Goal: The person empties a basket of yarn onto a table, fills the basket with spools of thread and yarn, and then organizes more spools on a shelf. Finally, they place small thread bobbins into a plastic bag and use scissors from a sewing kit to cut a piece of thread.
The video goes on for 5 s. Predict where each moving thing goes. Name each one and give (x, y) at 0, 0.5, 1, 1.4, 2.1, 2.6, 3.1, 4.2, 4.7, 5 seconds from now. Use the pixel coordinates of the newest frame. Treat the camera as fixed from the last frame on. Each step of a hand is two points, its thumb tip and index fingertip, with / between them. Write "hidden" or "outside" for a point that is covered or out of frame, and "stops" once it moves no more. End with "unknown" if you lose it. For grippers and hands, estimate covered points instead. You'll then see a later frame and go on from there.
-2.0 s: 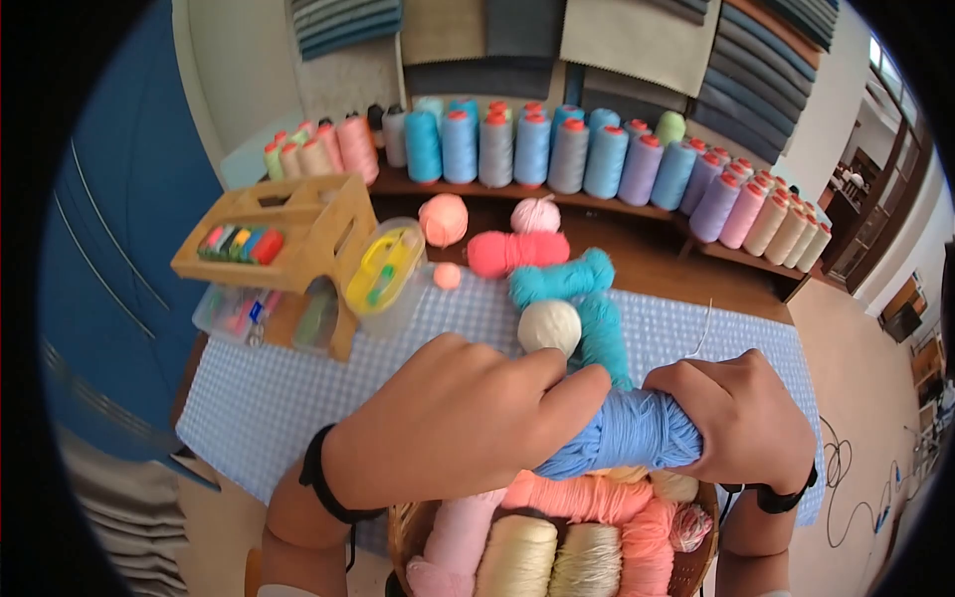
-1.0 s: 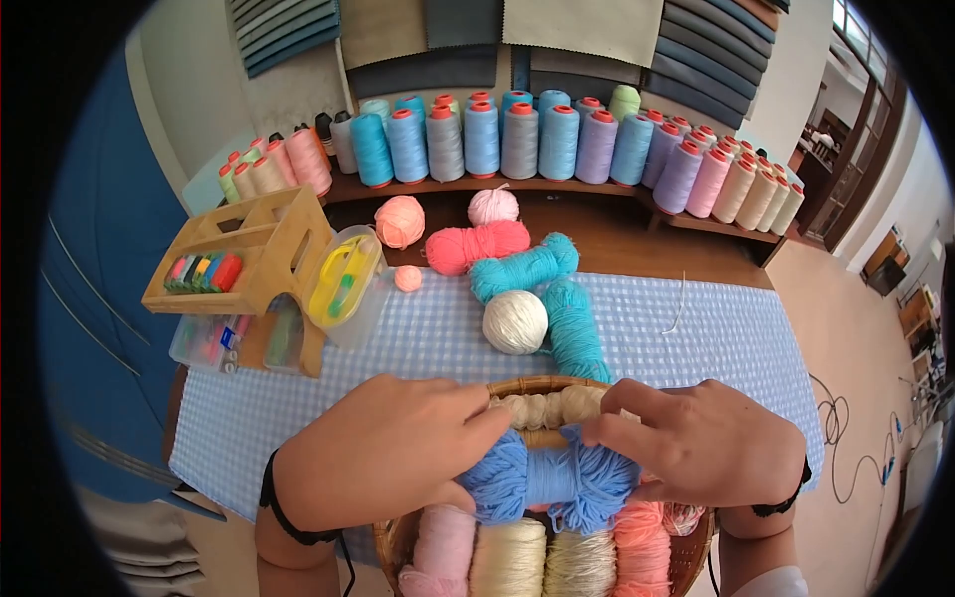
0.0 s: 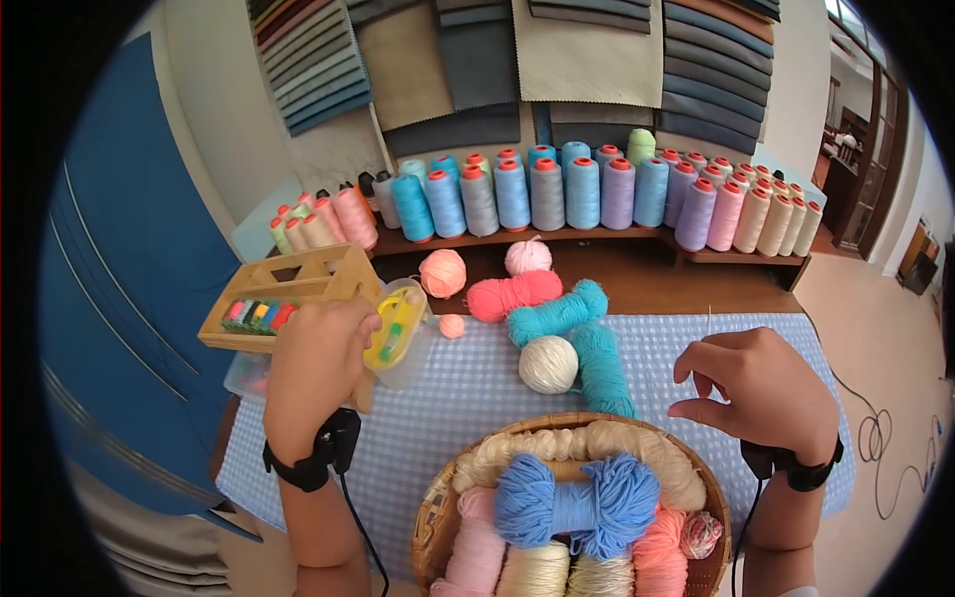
teal yarn skein: (601, 370) (601, 370) (607, 392) (648, 294) (590, 575) (595, 569) (598, 565) (586, 566) stops
left hand: (369, 328)/(365, 326) (501, 367)/(501, 356) (604, 382)/(634, 377) (635, 334)/(665, 273) outside/(559, 582) outside/(573, 578) outside/(575, 570) (499, 326)/(495, 308) (531, 335)/(535, 305) (534, 315)/(541, 275)
right hand: (679, 415)/(692, 380) (722, 424)/(735, 387) (757, 430)/(775, 391) (771, 409)/(784, 371) (762, 388)/(787, 367) (753, 391)/(778, 365) (749, 391)/(772, 367) (738, 390)/(755, 364) stops

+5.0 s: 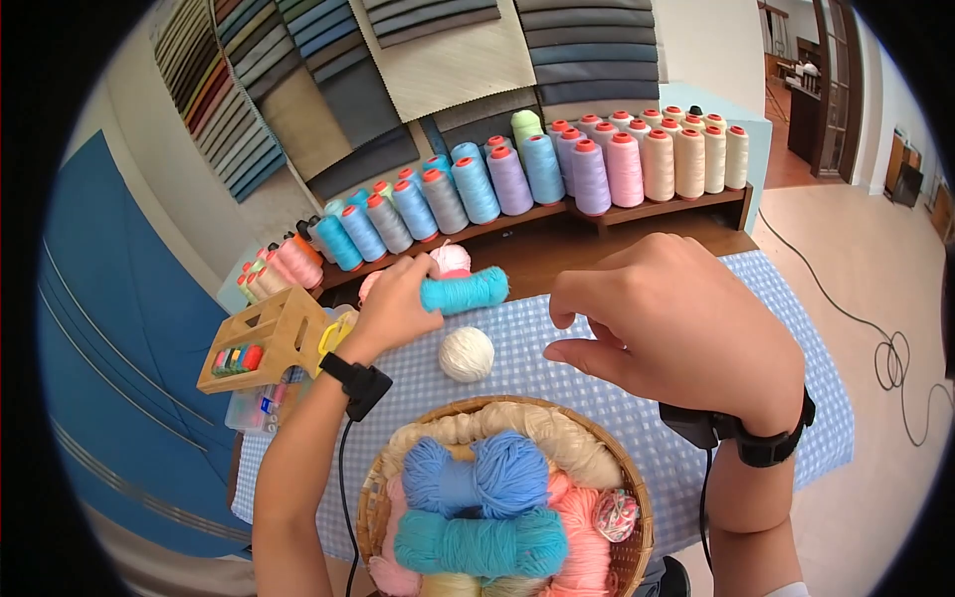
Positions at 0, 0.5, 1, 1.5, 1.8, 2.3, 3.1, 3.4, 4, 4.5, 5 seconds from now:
teal yarn skein: (460, 291) (416, 456) outside outside (474, 590) stops
coral pink yarn skein: (452, 273) (452, 273) (452, 273) (452, 273) (452, 273) (452, 273) (442, 310) (366, 275) (348, 520) (368, 511) (364, 504)
left hand: (437, 314)/(434, 277) (364, 514)/(316, 464) outside outside outside (391, 365)/(392, 341) (431, 326)/(425, 298) (383, 310)/(350, 273) (339, 526)/(337, 445) (353, 520)/(362, 453) (337, 524)/(340, 440)
right hand: (572, 347)/(585, 321) (575, 324)/(589, 298) (557, 339)/(571, 315) (555, 345)/(565, 322) (556, 345)/(567, 322) (559, 345)/(579, 319) (561, 341)/(581, 316) (564, 345)/(580, 318) (559, 342)/(569, 319) stops

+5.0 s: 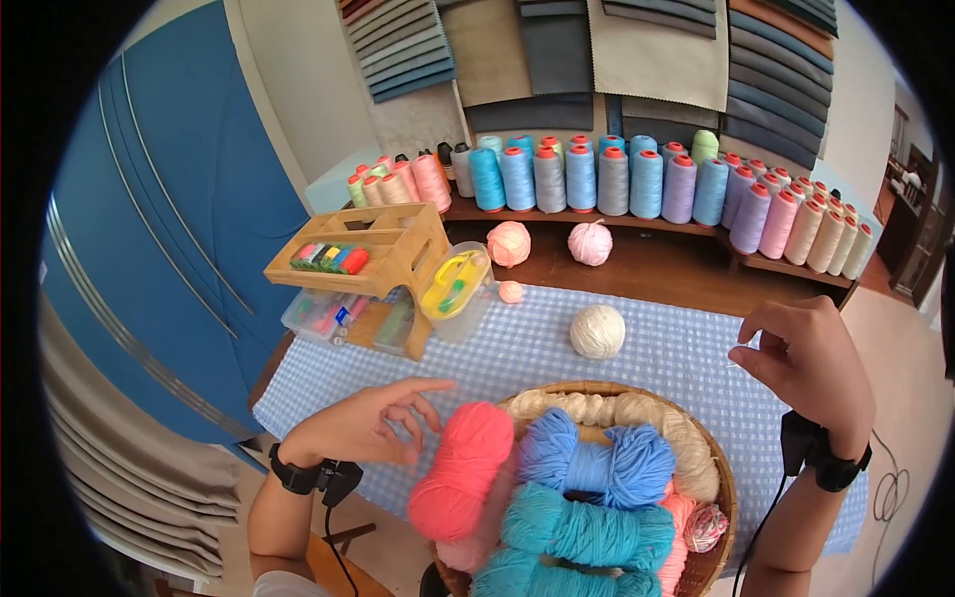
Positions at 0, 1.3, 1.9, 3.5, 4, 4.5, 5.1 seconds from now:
left hand: (420, 477)/(456, 385) (273, 235)/(274, 251) (220, 245)/(232, 258) (244, 245)/(256, 260) (249, 242)/(261, 257) (235, 232)/(249, 249) (315, 258)/(303, 268)
right hand: (738, 359)/(753, 344) (470, 232)/(473, 237) (431, 179)/(427, 215) (452, 237)/(448, 229) (473, 240)/(469, 231) (469, 258)/(464, 227) (544, 262)/(510, 201)

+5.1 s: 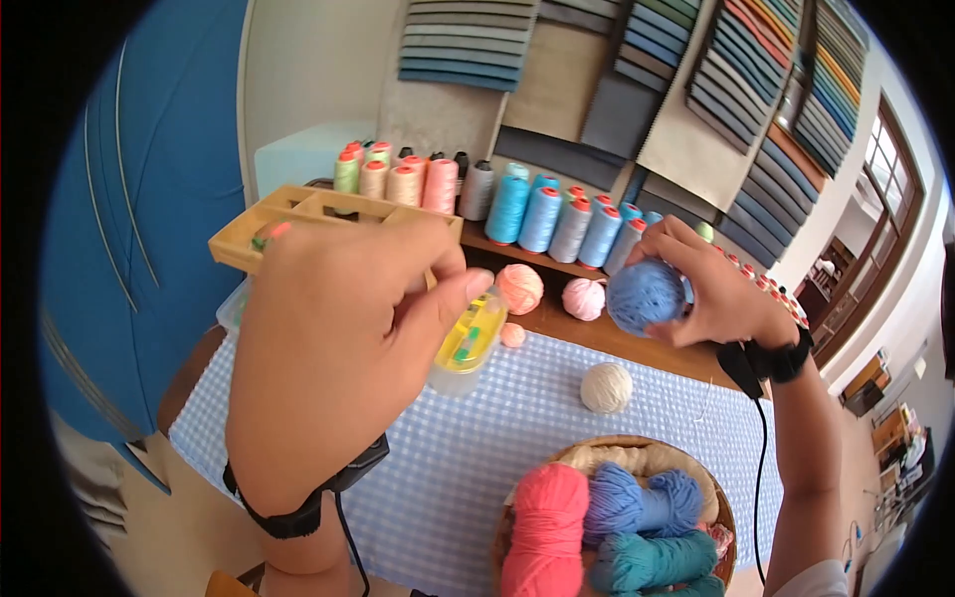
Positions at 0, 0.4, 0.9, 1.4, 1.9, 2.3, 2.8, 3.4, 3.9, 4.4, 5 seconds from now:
coral pink yarn skein: (546, 531) (546, 531) (546, 531) (546, 531) (546, 531) (546, 531) (546, 531) (546, 531) (541, 484) (540, 496) (537, 503)
blue yarn ball: (646, 297) (748, 435) (743, 460) (731, 437) (751, 426) (727, 453) (703, 457) stops
large peach yarn ball: (518, 288) (518, 288) (518, 288) (518, 288) (518, 288) (518, 288) (518, 288) (518, 288) (518, 288) (518, 288) (542, 313)
round wicker basket: (616, 534) (616, 534) (616, 534) (616, 534) (636, 519) (618, 500) stops
left hand: (462, 276)/(429, 286) (597, 410)/(592, 394) (596, 400)/(589, 384) (587, 450)/(566, 446) (611, 420)/(600, 421) (576, 393)/(568, 396) (572, 391)/(562, 394) (572, 364)/(557, 362) (533, 479)/(529, 389) (538, 497)/(536, 446) (543, 492)/(538, 449)
right hand: (651, 333)/(633, 267) (741, 476)/(751, 402) (750, 491)/(757, 430) (738, 468)/(746, 408) (756, 459)/(771, 397) (739, 481)/(739, 425) (714, 474)/(712, 435) (728, 461)/(728, 435) (687, 384)/(684, 367) (564, 323)/(551, 306) (555, 337)/(528, 290)

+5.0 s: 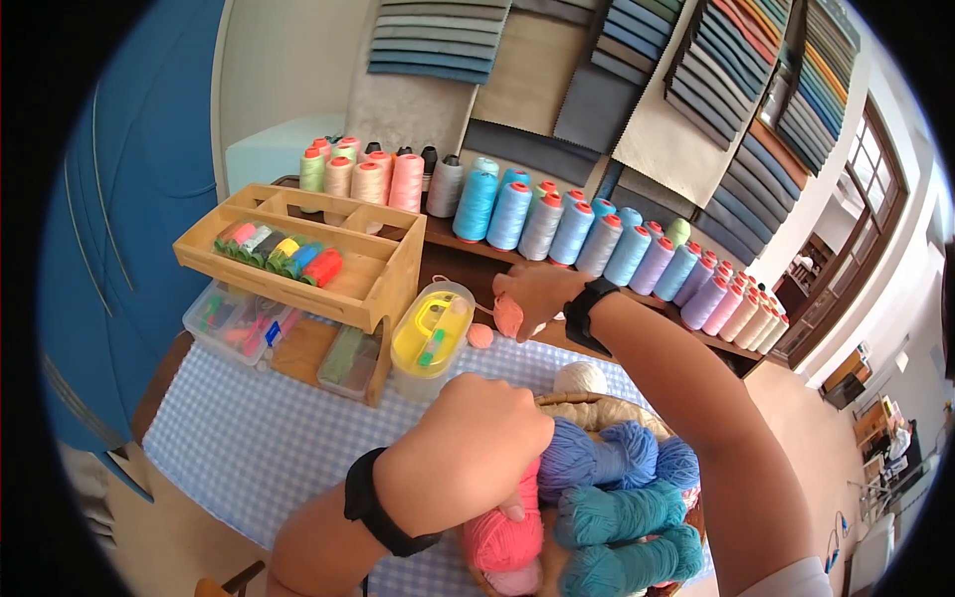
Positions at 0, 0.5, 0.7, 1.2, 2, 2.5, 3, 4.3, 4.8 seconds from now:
large peach yarn ball: (512, 312) (607, 291) (655, 324) (572, 278) (492, 226) (421, 204) (417, 194) (549, 252) (647, 387)
left hand: (510, 504)/(503, 460) (509, 496)/(490, 452) (594, 383)/(563, 354) (650, 328)/(608, 224) (528, 206)/(459, 186) (421, 177)/(383, 176) (398, 159)/(401, 137) (575, 309)/(544, 192) (666, 449)/(655, 319)
right hand: (525, 338)/(496, 289) (613, 332)/(601, 256) (670, 366)/(669, 278) (666, 336)/(656, 220) (664, 361)/(617, 380) (651, 583)/(645, 571) outside/(644, 589) (712, 511)/(736, 484) (885, 239)/(854, 277)

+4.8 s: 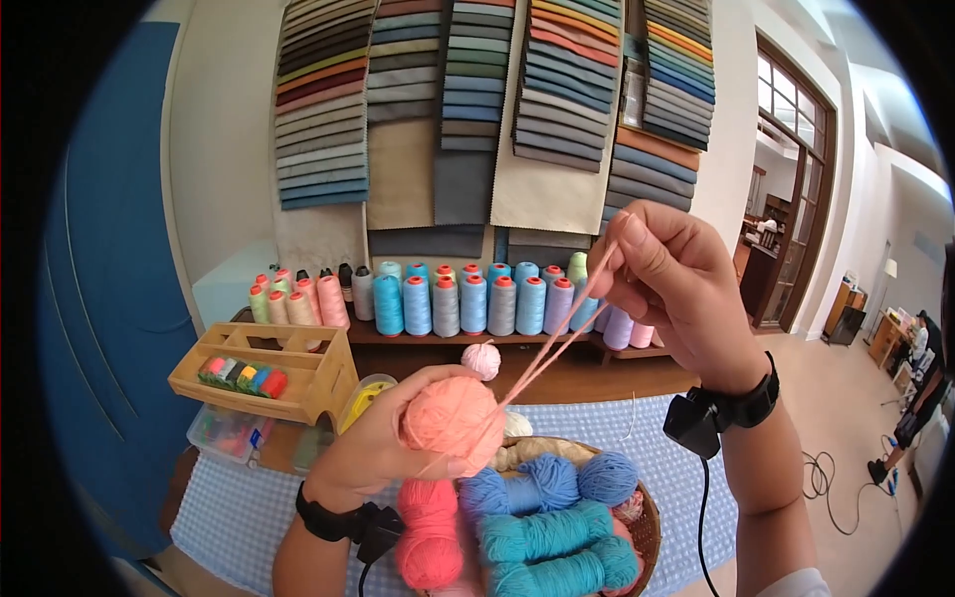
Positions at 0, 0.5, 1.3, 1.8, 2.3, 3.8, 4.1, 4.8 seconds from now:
large peach yarn ball: (452, 427) (383, 364) (332, 341) (452, 450) (412, 416) (456, 417) (465, 439) (469, 449)
left hand: (468, 471)/(473, 371) (411, 363)/(403, 327) (346, 326)/(345, 305) (474, 485)/(499, 412) (356, 467)/(431, 343) (485, 449)/(467, 367) (502, 485)/(479, 396) (500, 490)/(478, 414)
right hand: (632, 212)/(611, 272) (620, 461)/(642, 465) (555, 519)/(600, 505) (587, 294)/(611, 313) (544, 269)/(541, 304) (504, 418)/(492, 404) (505, 452)/(491, 417) (503, 470)/(497, 457)

